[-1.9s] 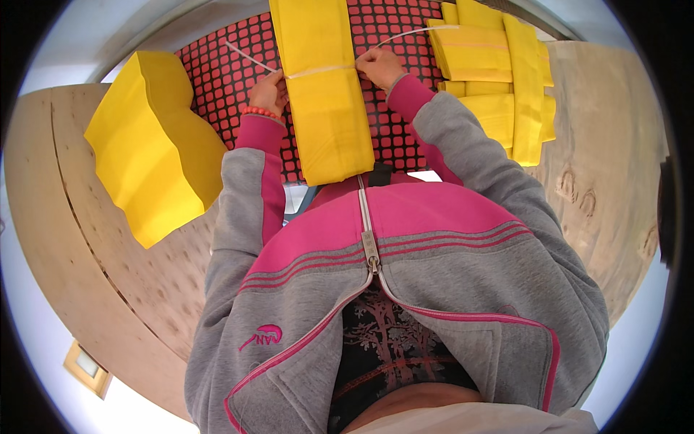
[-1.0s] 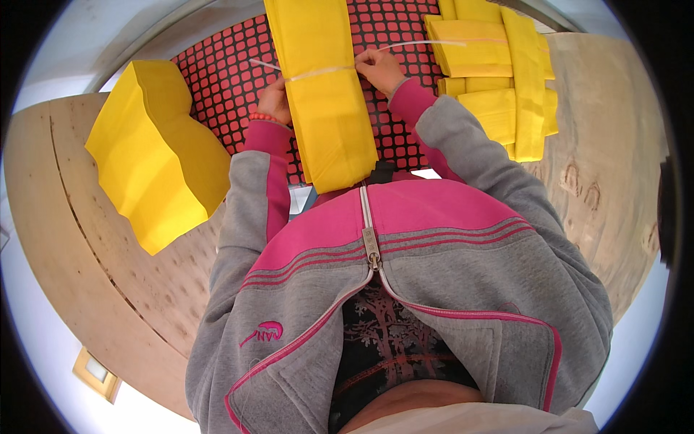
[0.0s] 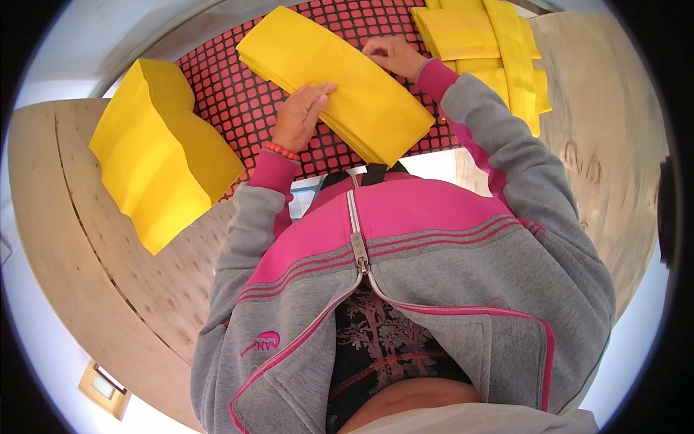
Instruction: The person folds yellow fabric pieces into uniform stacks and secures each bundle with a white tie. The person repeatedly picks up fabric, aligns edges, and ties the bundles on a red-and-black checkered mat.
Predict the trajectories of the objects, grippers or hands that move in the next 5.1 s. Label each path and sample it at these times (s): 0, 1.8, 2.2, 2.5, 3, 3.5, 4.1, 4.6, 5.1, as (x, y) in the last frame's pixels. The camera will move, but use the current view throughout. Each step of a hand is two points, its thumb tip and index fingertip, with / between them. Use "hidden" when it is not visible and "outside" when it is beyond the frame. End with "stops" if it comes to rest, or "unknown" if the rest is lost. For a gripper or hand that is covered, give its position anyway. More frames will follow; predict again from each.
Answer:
left hand: (324, 97)/(333, 89) (332, 69)/(324, 69) (334, 75)/(338, 73) (332, 74)/(339, 71) (327, 66)/(333, 66) (325, 71)/(326, 71) (334, 76)/(334, 73) (318, 87)/(315, 91) (319, 72)/(323, 82)
right hand: (364, 58)/(364, 59) (338, 82)/(339, 79) (334, 79)/(341, 75) (327, 73)/(334, 68) (338, 64)/(345, 60) (346, 71)/(349, 69) (332, 66)/(339, 70) (345, 49)/(351, 49) (330, 58)/(342, 66)

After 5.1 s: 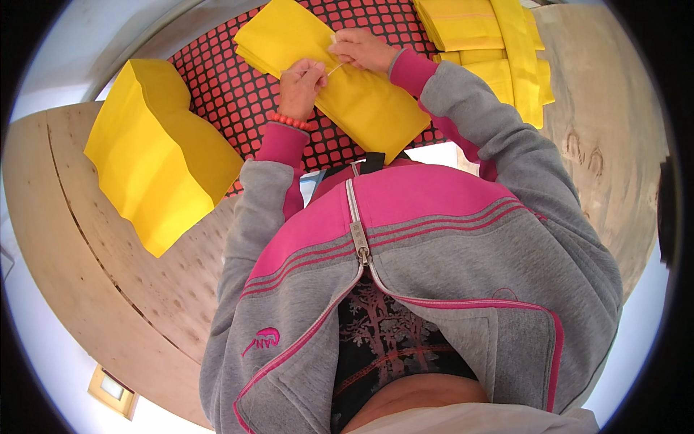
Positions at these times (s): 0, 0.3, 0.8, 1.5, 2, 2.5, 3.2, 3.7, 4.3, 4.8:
left hand: (320, 64)/(324, 74) (312, 65)/(316, 72) (332, 60)/(334, 58) (333, 61)/(332, 62) (335, 66)/(338, 66) (336, 67)/(333, 65) (336, 70)/(331, 72) (332, 67)/(330, 67) (331, 63)/(324, 65) (331, 65)/(324, 66)
right hand: (330, 50)/(343, 57) (330, 69)/(339, 68) (334, 50)/(339, 62) (334, 49)/(339, 60) (321, 57)/(327, 59) (344, 67)/(342, 61) (344, 64)/(344, 58) (339, 63)/(337, 56) (337, 60)/(333, 58) (338, 59)/(338, 56)

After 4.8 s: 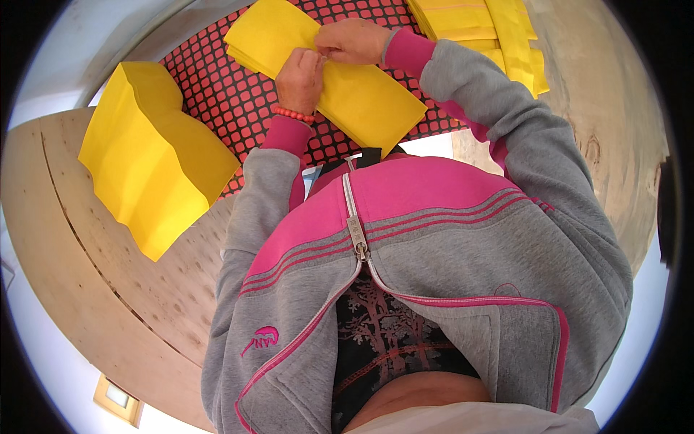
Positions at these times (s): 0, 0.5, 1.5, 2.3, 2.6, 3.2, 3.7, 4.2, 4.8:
bundle of folded yellow fabric: (327, 72) (327, 72) (265, 55) (302, 91) (301, 93) (298, 90) (298, 91) (298, 95) (302, 116)
white tie strip: (324, 59) (327, 62) (260, 39) (301, 88) (301, 90) (298, 95) stops
left hand: (323, 60)/(316, 61) (305, 79)/(295, 82) (242, 80)/(283, 55) (266, 145)/(301, 133) (288, 159)/(301, 154) (357, 120)/(320, 92) (354, 129)/(308, 101) (350, 131)/(309, 104) (356, 210)/(326, 193)
right hand: (331, 54)/(330, 51) (342, 48)/(346, 42) (270, 140)/(276, 87) (327, 47)/(318, 31) (296, 58)/(279, 41) (291, 62)/(264, 53) (261, 20)/(245, 12) (253, 42)/(235, 32) (317, 163)/(289, 154)

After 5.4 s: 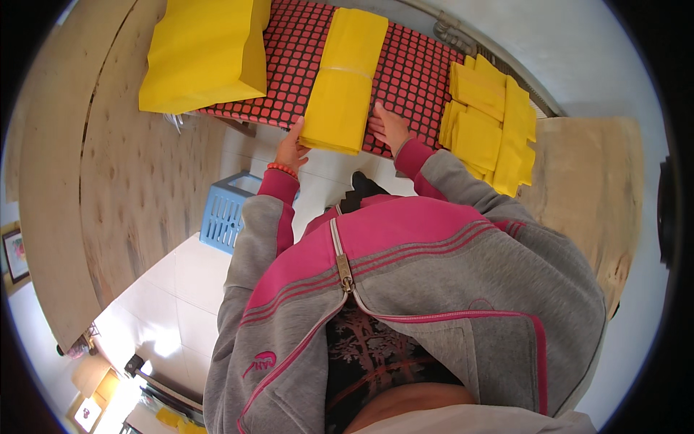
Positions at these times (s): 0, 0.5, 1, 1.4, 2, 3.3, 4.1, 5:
bundle of folded yellow fabric: (346, 76) (351, 75) (365, 74) (344, 46) (302, 43) (307, 43) stops
white tie strip: (347, 71) (352, 69) (365, 65) (345, 36) (304, 38) stops
folded yellow fabric piece: (514, 135) (514, 135) (514, 135) (514, 135) (514, 135) (498, 137) (494, 142) (412, 81)
left hand: (298, 120)/(307, 129) (314, 121)/(321, 126) (340, 125)/(346, 127) (321, 110)/(322, 100) (286, 184)/(293, 181) (358, 163)/(359, 163) (487, 153)/(480, 156) (394, 118)/(396, 114)
right hand: (379, 104)/(372, 112) (375, 104)/(366, 112) (386, 107)/(371, 110) (361, 88)/(355, 81) (305, 78)/(300, 76) (519, 141)/(526, 147) (520, 135)/(511, 137) (438, 62)/(431, 60)

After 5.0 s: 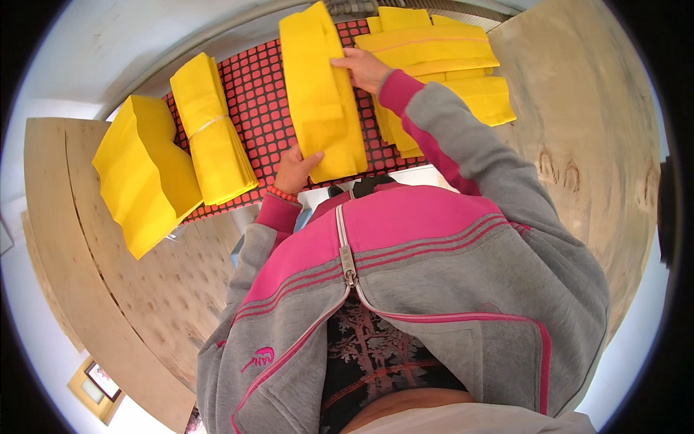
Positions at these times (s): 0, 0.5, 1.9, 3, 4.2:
folded yellow fabric piece: (323, 92) (301, 105) (329, 90) stops
folded yellow fabric piece: (466, 103) (466, 103) (442, 111) (432, 120) (313, 101)
left hand: (321, 151)/(324, 141) (303, 149)/(308, 146) (398, 106)/(375, 104) (400, 130)/(403, 125) (307, 150)/(310, 141)
right hand: (332, 59)/(327, 58) (318, 79)/(321, 80) (471, 121)/(463, 122) (479, 112)/(470, 104) (308, 63)/(304, 64)

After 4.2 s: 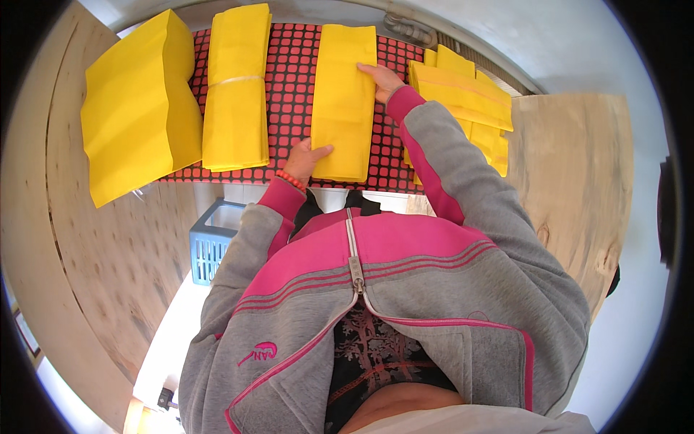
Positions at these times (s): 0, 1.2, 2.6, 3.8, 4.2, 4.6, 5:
folded yellow fabric piece: (344, 101) (342, 116) (338, 99) hidden hidden hidden hidden
folded yellow fabric with pale stripe: hidden hidden hidden (471, 98) (468, 100) (476, 100) (457, 110)
left hand: (330, 146)/(332, 138) (318, 171)/(328, 170) (324, 171)/(325, 151) (407, 65)/(394, 56) (406, 70)/(395, 62) (422, 74)/(420, 76) (391, 137)/(394, 128)
right hand: (359, 64)/(351, 63) (361, 65)/(354, 70) (362, 62)/(360, 63) (469, 120)/(462, 119) (467, 114)/(460, 114) (478, 111)/(469, 109) (472, 96)/(465, 89)

